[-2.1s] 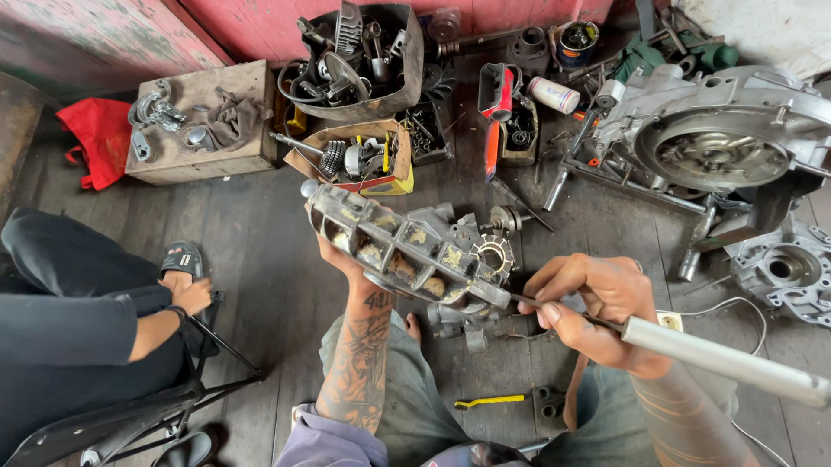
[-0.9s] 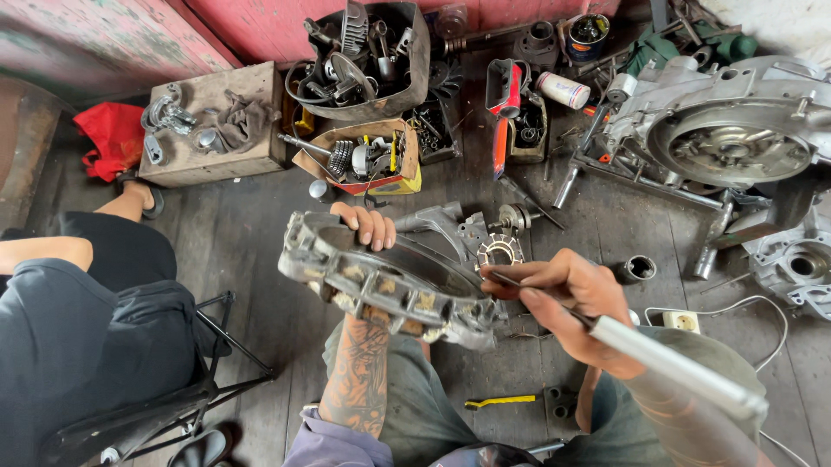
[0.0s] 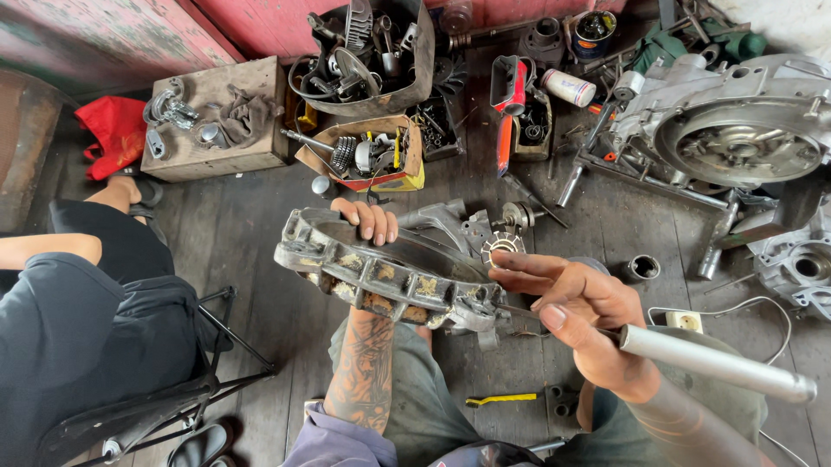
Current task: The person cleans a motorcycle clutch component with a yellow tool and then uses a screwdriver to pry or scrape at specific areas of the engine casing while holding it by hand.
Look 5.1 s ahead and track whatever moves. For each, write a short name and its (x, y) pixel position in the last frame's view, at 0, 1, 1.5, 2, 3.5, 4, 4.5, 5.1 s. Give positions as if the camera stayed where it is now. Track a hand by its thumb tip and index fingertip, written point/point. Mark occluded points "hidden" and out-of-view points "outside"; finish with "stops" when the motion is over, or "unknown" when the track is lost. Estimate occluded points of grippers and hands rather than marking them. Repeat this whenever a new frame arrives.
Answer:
round ribbed metal clutch cover: (390, 272) (395, 286) (386, 277) (387, 276) (467, 250) (469, 246) (477, 251) (482, 245)
screwdriver with long silver handle: (658, 346) (658, 333) (657, 359) (638, 334) (690, 345) (668, 360) (685, 345) (690, 326)
left hand: (334, 228)/(354, 223) (346, 216)/(361, 229) (336, 225)/(354, 224) (357, 214)/(370, 225) (433, 248)/(445, 247) (432, 252)/(450, 250) (425, 250)/(447, 245) (419, 252)/(446, 244)
right hand: (546, 309)/(546, 322) (545, 290)/(543, 309) (540, 320)/(540, 335) (527, 295)/(527, 308) (560, 300)/(559, 286) (548, 298)/(549, 292) (554, 300)/(559, 291) (563, 279)/(569, 276)

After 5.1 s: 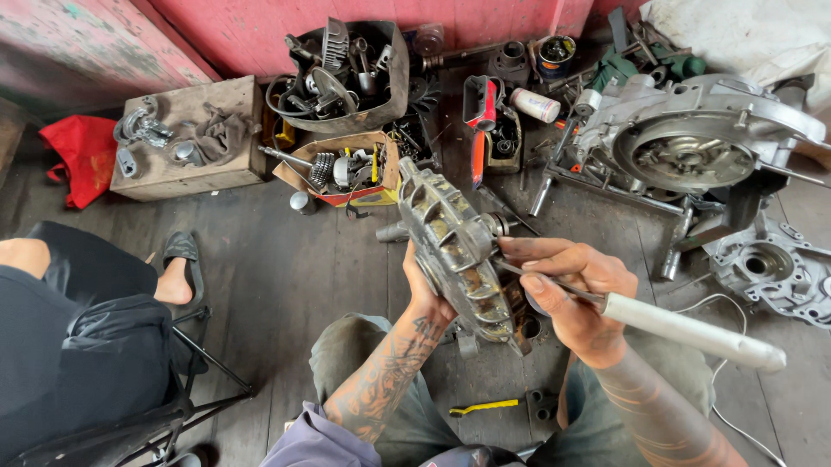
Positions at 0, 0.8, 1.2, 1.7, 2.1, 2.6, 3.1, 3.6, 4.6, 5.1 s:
round ribbed metal clutch cover: (457, 254) (456, 259) (455, 263) (461, 251) (468, 241) (531, 232) (576, 279) (520, 306) (528, 384) outside
screwdriver with long silver handle: (638, 314) (655, 326) (651, 334) (671, 320) (673, 275) (772, 292) outside (793, 338) outside outside
left hand: (396, 263)/(422, 255) (403, 255)/(435, 249) (399, 252)/(432, 247) (410, 214)/(454, 210) (395, 228)/(443, 221) (429, 236)/(468, 219) (509, 340)/(522, 301) (471, 368)/(471, 311) (509, 432)/(502, 407) outside
right hand: (525, 277)/(531, 275) (535, 274)/(536, 274) (527, 278)/(532, 275) (562, 261)/(559, 259) (568, 226)/(571, 232) (680, 225)/(678, 240) (733, 249)/(729, 263) (660, 267)/(667, 260) (645, 446)/(653, 428) (634, 428)/(648, 409)

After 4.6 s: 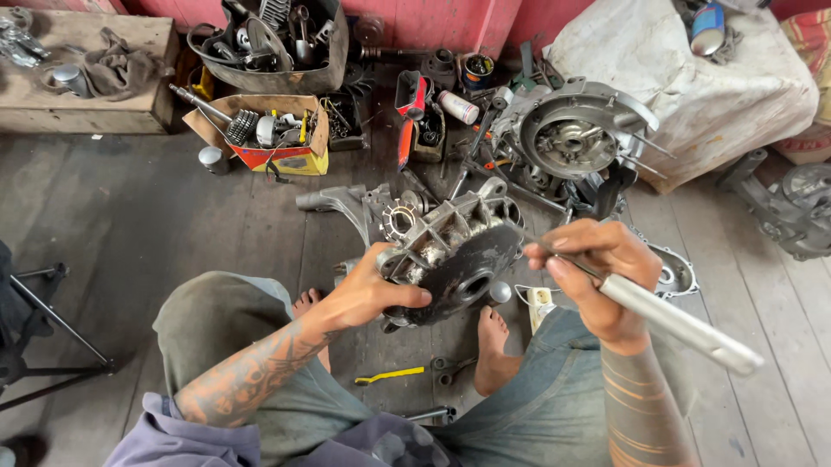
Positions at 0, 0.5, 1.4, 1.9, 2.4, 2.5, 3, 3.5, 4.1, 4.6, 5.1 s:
round ribbed metal clutch cover: (454, 256) (384, 275) (363, 241) (363, 241) (392, 221) (396, 224) (384, 222) (378, 221) (386, 229) (381, 227) (391, 226)
screwdriver with long silver handle: (643, 302) (625, 261) (567, 227) (583, 234) (561, 255) (561, 248) (539, 243) (537, 234) (530, 238) (538, 241) (541, 235)
left hand: (435, 297)/(429, 282) (372, 320)/(358, 302) (373, 253)/(368, 246) (372, 257)/(375, 244) (394, 246)/(394, 186) (400, 254)/(399, 189) (400, 235)/(382, 187) (393, 234)/(382, 188) (395, 249)/(388, 199) (393, 243)/(383, 190) (404, 229)/(399, 188)
right hand: (550, 263)/(556, 251) (545, 230)/(555, 221) (497, 221)/(501, 212) (509, 243)/(512, 233) (488, 235)/(490, 236) (486, 235)/(490, 234) (476, 232)/(474, 229) (474, 238)/(470, 238) (476, 262)/(470, 261) (474, 243)/(472, 241) (492, 252)/(482, 246)

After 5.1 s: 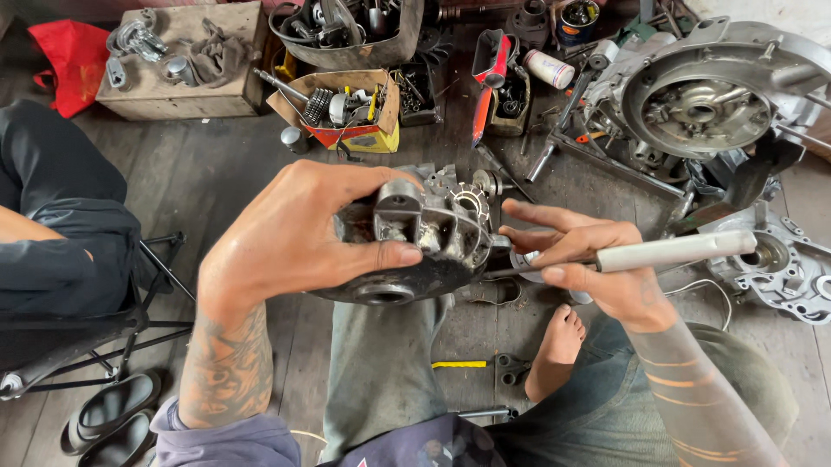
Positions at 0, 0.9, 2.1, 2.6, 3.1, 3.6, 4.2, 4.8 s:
round ribbed metal clutch cover: (406, 246) (418, 247) (431, 250) (422, 248) (415, 242) (421, 241) (414, 248) (422, 250)
screwdriver with long silver handle: (621, 258) (639, 248) (616, 227) (617, 238) (617, 256) (625, 240) (631, 256) (654, 280)
left hand: (420, 252)/(421, 197) (435, 253)/(432, 193) (443, 264)/(446, 212) (434, 256)/(435, 213) (428, 250)/(428, 192) (433, 251)/(430, 188) (416, 265)/(417, 201) (423, 260)/(426, 199)
right hand: (548, 275)/(535, 265) (554, 246)/(547, 241) (544, 239)/(543, 243) (549, 256)/(539, 249) (535, 255)/(527, 251) (553, 247)/(540, 237) (557, 260)/(539, 255) (538, 278)/(533, 262)

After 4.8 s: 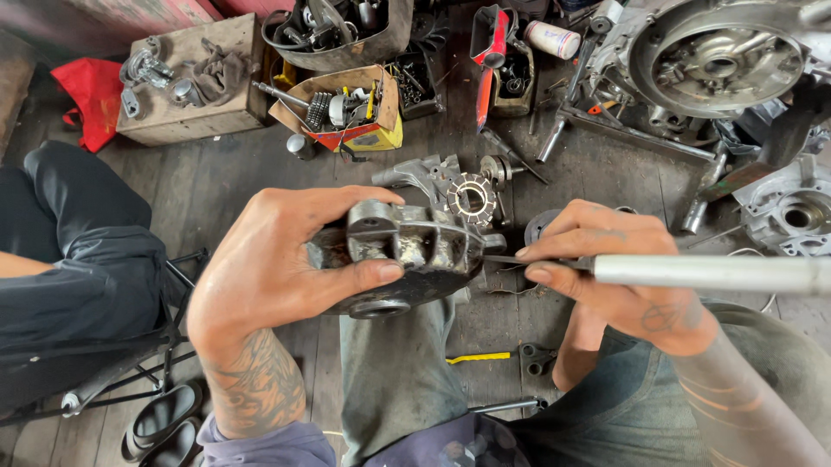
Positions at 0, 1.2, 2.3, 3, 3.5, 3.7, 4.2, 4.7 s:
screwdriver with long silver handle: (656, 270) (657, 251) (625, 250) (628, 250) (627, 290) (627, 298) (626, 310) (645, 283)
right hand: (529, 275)/(522, 259) (544, 250)/(535, 243) (525, 260)/(518, 254) (523, 254)/(516, 251) (516, 269)/(509, 263) (515, 272)/(507, 270) (511, 280)/(504, 276) (532, 259)/(520, 258)

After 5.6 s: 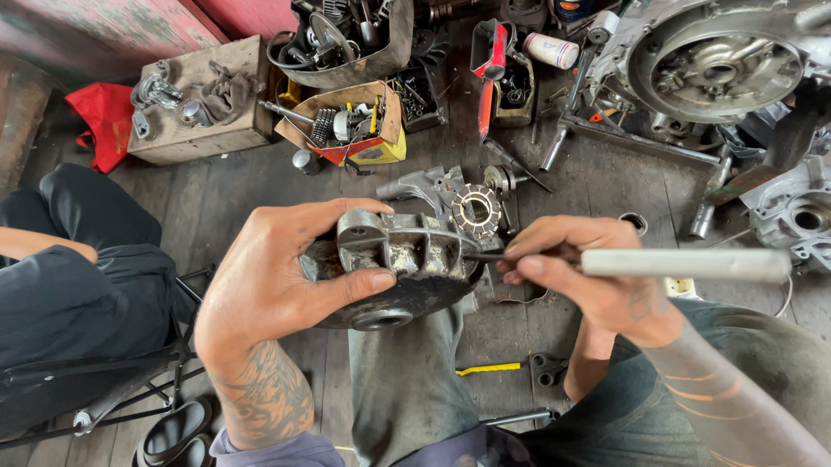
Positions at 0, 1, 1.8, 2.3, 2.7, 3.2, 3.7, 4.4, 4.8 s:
round ribbed metal clutch cover: (390, 269) (401, 273) (401, 273) (396, 270) (401, 267) (410, 269) (398, 271) (418, 275) (421, 278)
screwdriver with long silver handle: (626, 262) (623, 231) (633, 249) (637, 264) (630, 308) (644, 292) (646, 280) (660, 263) (670, 283)
left hand: (390, 276)/(386, 216) (400, 283)/(396, 221) (403, 282)/(397, 221) (397, 280)/(391, 217) (402, 273)/(396, 215) (415, 276)/(408, 218) (404, 279)/(399, 219) (418, 285)/(413, 224) (424, 289)/(420, 225)
right hand: (524, 269)/(513, 258) (534, 250)/(523, 256) (522, 262)/(518, 261) (525, 272)/(521, 272) (510, 284)/(512, 278) (522, 274)/(527, 275) (523, 280)/(521, 276) (528, 275)/(535, 278) (537, 279)/(546, 272)

